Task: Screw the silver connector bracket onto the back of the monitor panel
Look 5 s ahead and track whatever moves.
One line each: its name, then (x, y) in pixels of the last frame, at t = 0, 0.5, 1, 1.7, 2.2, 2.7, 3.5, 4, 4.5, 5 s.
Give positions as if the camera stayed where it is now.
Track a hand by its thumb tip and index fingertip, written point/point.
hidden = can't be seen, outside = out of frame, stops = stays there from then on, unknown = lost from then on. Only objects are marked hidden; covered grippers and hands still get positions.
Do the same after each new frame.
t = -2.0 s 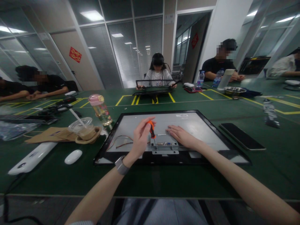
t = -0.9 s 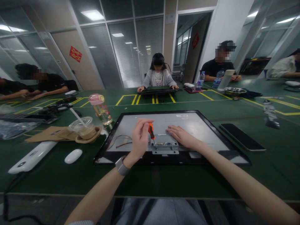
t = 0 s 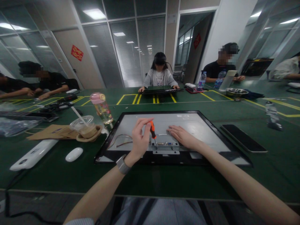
left hand: (149, 123)/(154, 120) (150, 123)/(155, 123) (151, 124)/(157, 122) (155, 125)/(157, 123) (156, 126)/(158, 123) (154, 126)/(158, 123) (148, 121)/(156, 122) stops

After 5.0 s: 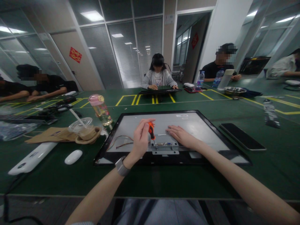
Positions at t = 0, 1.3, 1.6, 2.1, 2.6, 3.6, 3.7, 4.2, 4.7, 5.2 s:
left hand: (148, 123)/(155, 121) (154, 127)/(160, 121) (153, 127)/(162, 124) (152, 126)/(160, 121) (152, 127)/(158, 119) (155, 126)/(156, 124) (151, 125)/(156, 121) (149, 124)/(155, 120) (150, 124)/(155, 121) (150, 123)/(155, 118)

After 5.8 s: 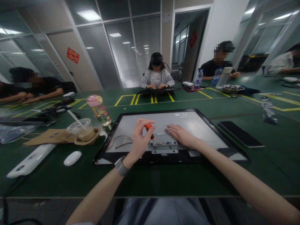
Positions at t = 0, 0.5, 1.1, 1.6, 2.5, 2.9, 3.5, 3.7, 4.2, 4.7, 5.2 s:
left hand: (153, 126)/(155, 123) (154, 127)/(155, 122) (153, 126)/(154, 124) (150, 124)/(154, 122) (146, 122)/(152, 121) (149, 123)/(153, 119) (154, 127)/(155, 124) (147, 125)/(155, 121) (146, 124)/(153, 118) (146, 124)/(154, 120) (150, 125)/(156, 119)

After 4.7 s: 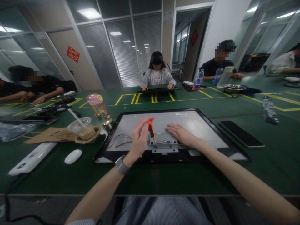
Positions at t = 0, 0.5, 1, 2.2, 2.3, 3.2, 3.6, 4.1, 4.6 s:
left hand: (147, 123)/(154, 119) (150, 124)/(156, 118) (148, 124)/(153, 119) (151, 123)/(155, 121) (148, 122)/(155, 120) (152, 125)/(156, 122) stops

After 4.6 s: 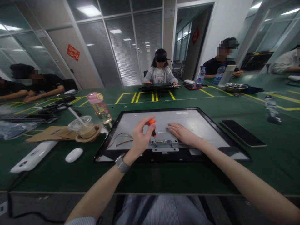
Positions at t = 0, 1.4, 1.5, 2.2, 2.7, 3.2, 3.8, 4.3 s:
orange and black screwdriver: (154, 132) (154, 132) (154, 133) (154, 130) (151, 124) (161, 131) (166, 131) (172, 131)
left hand: (154, 124)/(156, 118) (157, 126)/(158, 122) (157, 127)/(159, 124) (155, 127)/(159, 117) (149, 120)/(149, 109) (162, 129)/(157, 121) (165, 130)/(168, 121) (173, 124)/(181, 120)

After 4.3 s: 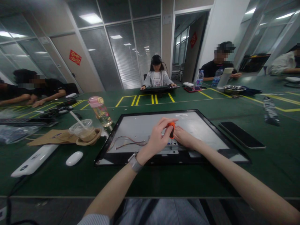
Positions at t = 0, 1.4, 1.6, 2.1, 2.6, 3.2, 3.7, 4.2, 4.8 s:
left hand: (173, 126)/(180, 123) (163, 126)/(170, 122) (166, 127)/(168, 122) (165, 126)/(171, 119) (167, 127)/(171, 122) (163, 125)/(167, 121) (162, 125)/(169, 119) (162, 124)/(167, 121) (162, 127)/(169, 121)

